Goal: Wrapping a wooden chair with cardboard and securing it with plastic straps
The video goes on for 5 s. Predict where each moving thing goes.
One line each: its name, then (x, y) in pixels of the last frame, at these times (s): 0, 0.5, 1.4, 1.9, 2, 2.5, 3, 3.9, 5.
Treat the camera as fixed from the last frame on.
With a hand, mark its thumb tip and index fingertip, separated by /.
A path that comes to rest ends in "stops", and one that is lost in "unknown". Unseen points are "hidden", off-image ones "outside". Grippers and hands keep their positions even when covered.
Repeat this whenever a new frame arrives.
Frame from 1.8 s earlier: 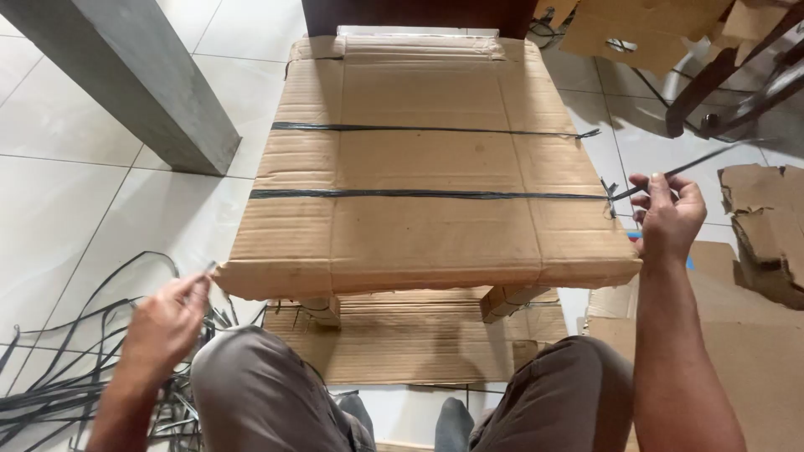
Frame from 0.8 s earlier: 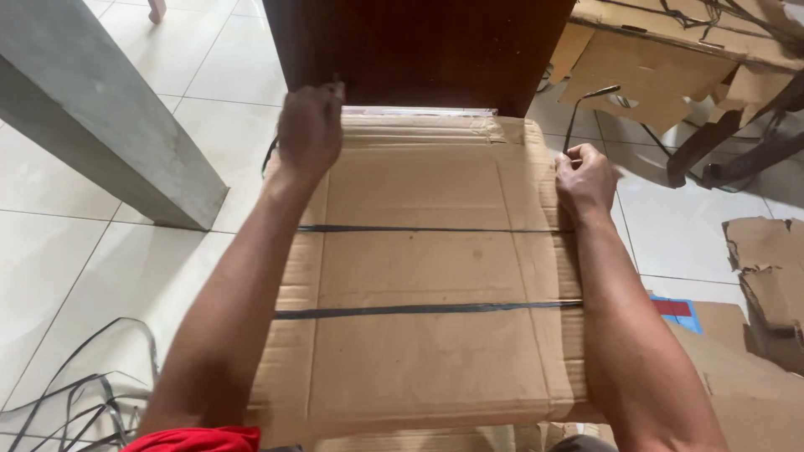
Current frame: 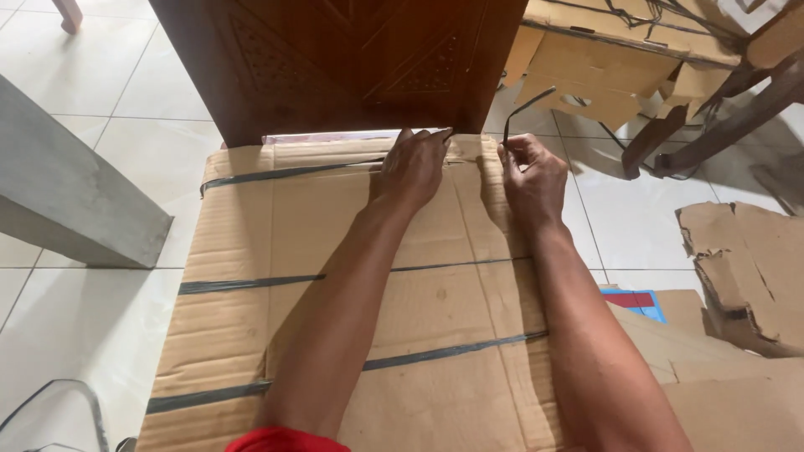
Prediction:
long black plastic strap: (308, 169) (324, 178) (314, 169) (336, 181) (332, 184) (339, 175) (366, 157) stops
left hand: (441, 143)/(450, 137) (445, 166)/(453, 167) (389, 174)/(395, 168) (205, 183)/(206, 179) (199, 188)/(208, 183) (204, 182)/(210, 164) (306, 179)/(310, 160) (488, 157)/(495, 154) (489, 145)/(494, 152)
right hand: (503, 149)/(503, 148) (475, 167)/(475, 164) (457, 173)/(455, 175) (435, 180)/(441, 186) (435, 177)/(439, 185) (441, 176)/(439, 181) (500, 155)/(499, 151) (507, 154)/(504, 146) (510, 139)/(510, 134)

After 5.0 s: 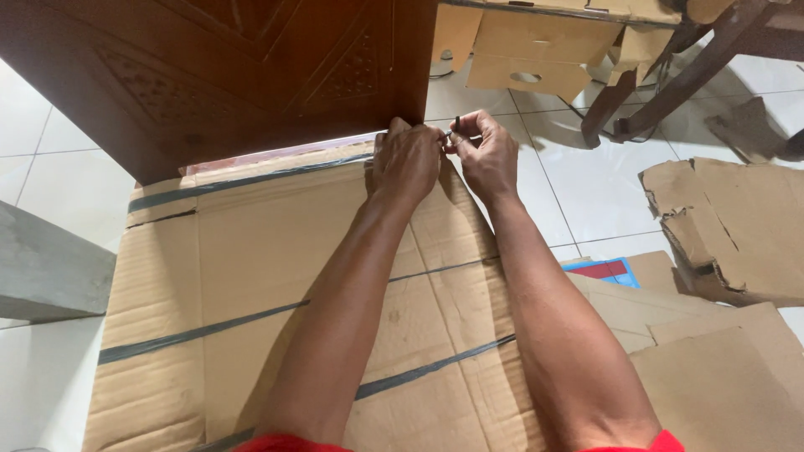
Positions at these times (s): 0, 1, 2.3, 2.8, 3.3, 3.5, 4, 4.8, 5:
left hand: (431, 142)/(439, 149) (435, 130)/(437, 127) (439, 143)/(446, 131) (440, 134)/(441, 132) (425, 146)/(422, 146) (429, 144)/(428, 144) (427, 138)/(429, 140) stops
right hand: (450, 134)/(450, 129) (448, 137)/(440, 130) (453, 129)/(448, 140) (458, 132)/(458, 121) (474, 140)/(463, 130) (474, 145)/(461, 138) (468, 161)/(446, 163) (464, 155)/(449, 148) (461, 166)/(449, 146)

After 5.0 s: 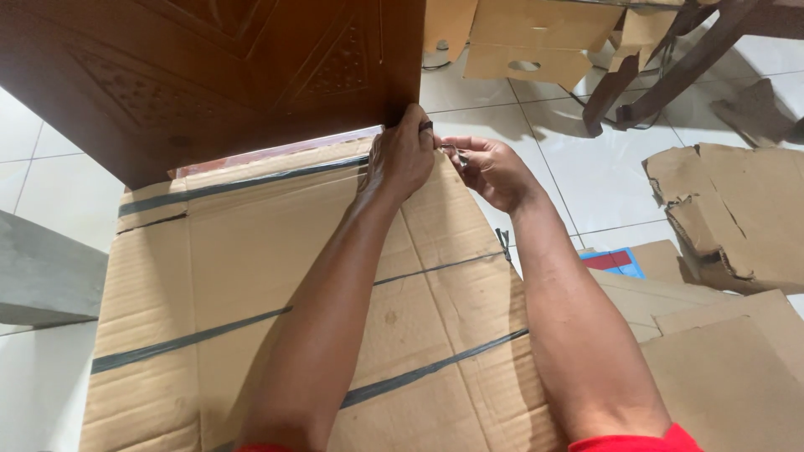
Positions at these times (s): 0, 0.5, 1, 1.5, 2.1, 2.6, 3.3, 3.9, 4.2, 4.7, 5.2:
left hand: (425, 134)/(427, 136) (430, 135)/(431, 137) (424, 134)/(424, 137) (429, 154)/(428, 142) (431, 135)/(426, 135) (431, 140)/(427, 128) (422, 140)/(437, 131) (433, 137)/(431, 139) stops
right hand: (456, 160)/(444, 140) (453, 125)/(448, 132) (455, 128)/(457, 132) (456, 125)/(453, 132) (454, 126)/(451, 133) (454, 124)/(454, 133) (446, 139)/(437, 137) (446, 131)/(441, 126) (443, 131)/(447, 129) (441, 144)/(436, 136) (443, 141)/(439, 138)

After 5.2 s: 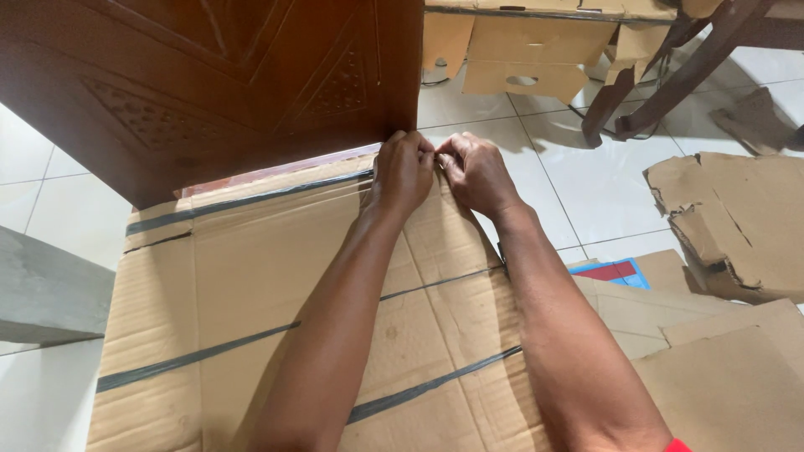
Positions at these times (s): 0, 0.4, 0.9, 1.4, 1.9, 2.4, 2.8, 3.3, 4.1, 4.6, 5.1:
left hand: (428, 160)/(429, 157) (426, 158)/(427, 154) (428, 162)/(429, 164) (427, 160)/(427, 164) (425, 161)/(424, 161) (424, 161)/(420, 163) (429, 160)/(423, 162) (424, 163)/(418, 157) (418, 166)/(421, 156) (416, 291)/(403, 247) (374, 392)/(366, 349)
right hand: (442, 161)/(437, 158) (438, 158)/(433, 163) (433, 155)/(433, 162) (434, 158)/(436, 160) (440, 154)/(441, 166) (444, 157)/(445, 167) (443, 162)/(444, 168) (445, 157)/(447, 166) (462, 149)/(461, 157) (456, 142)/(456, 147) (377, 329)/(383, 328)

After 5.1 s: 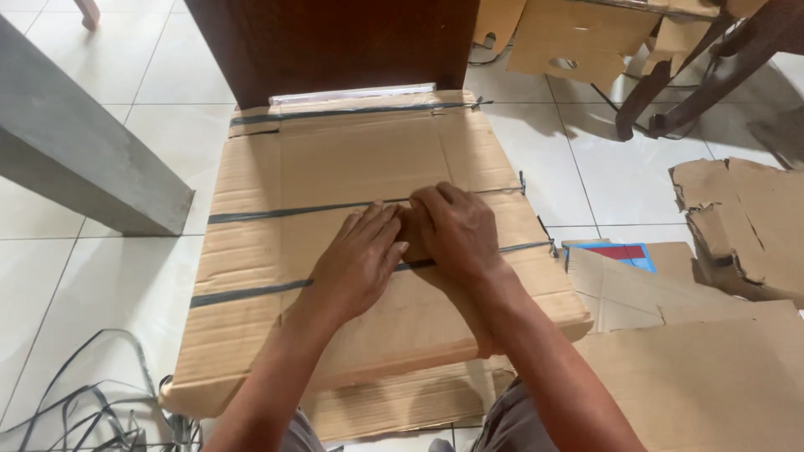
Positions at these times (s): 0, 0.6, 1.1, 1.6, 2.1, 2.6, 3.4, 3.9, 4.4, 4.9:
short black plastic strap: hidden hidden hidden hidden hidden hidden outside (268, 442) (313, 431) outside
left hand: (407, 243)/(402, 221) (312, 392)/(279, 342) (279, 419)/(251, 397) (278, 428)/(257, 423) (288, 451)/(277, 421) (253, 423)/(246, 423) outside (275, 421)/(275, 413) (349, 425)/(352, 432) (245, 444)/(261, 432)
right hand: (414, 203)/(419, 204) (423, 303)/(420, 297) (388, 395)/(380, 381) outside/(338, 447) outside/(333, 451) outside outside (330, 432)/(332, 420) (321, 424)/(327, 419) (361, 443)/(368, 444)

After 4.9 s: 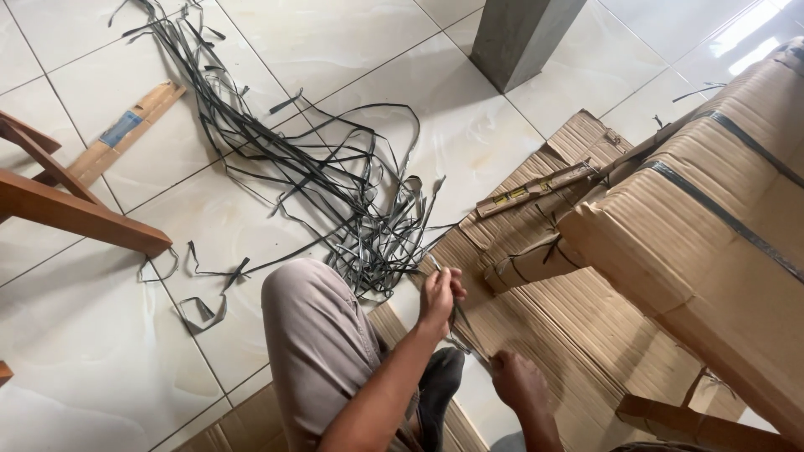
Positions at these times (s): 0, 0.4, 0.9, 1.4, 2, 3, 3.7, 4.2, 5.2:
short black plastic strap: (474, 342) (497, 335) (524, 339) (502, 346) (489, 343) (504, 412) stops
black plastic strap: hidden hidden hidden hidden (375, 207) (447, 266) (486, 265) (516, 295) (525, 279)
left hand: (445, 270)/(459, 275) (499, 356)/(494, 364) (443, 263)/(442, 262) (396, 231)/(394, 220) (390, 217)/(385, 207) (502, 293)/(498, 289) (533, 299)/(527, 312) (540, 380)/(538, 380) (550, 361)/(538, 362)
right hand: (496, 364)/(495, 369) (507, 327)/(496, 330) (542, 342)/(538, 333) (501, 348)/(513, 340) (488, 341)/(497, 339) (548, 311)/(520, 299) (526, 328)/(520, 340) (552, 332)/(546, 320) (571, 321)/(566, 307)

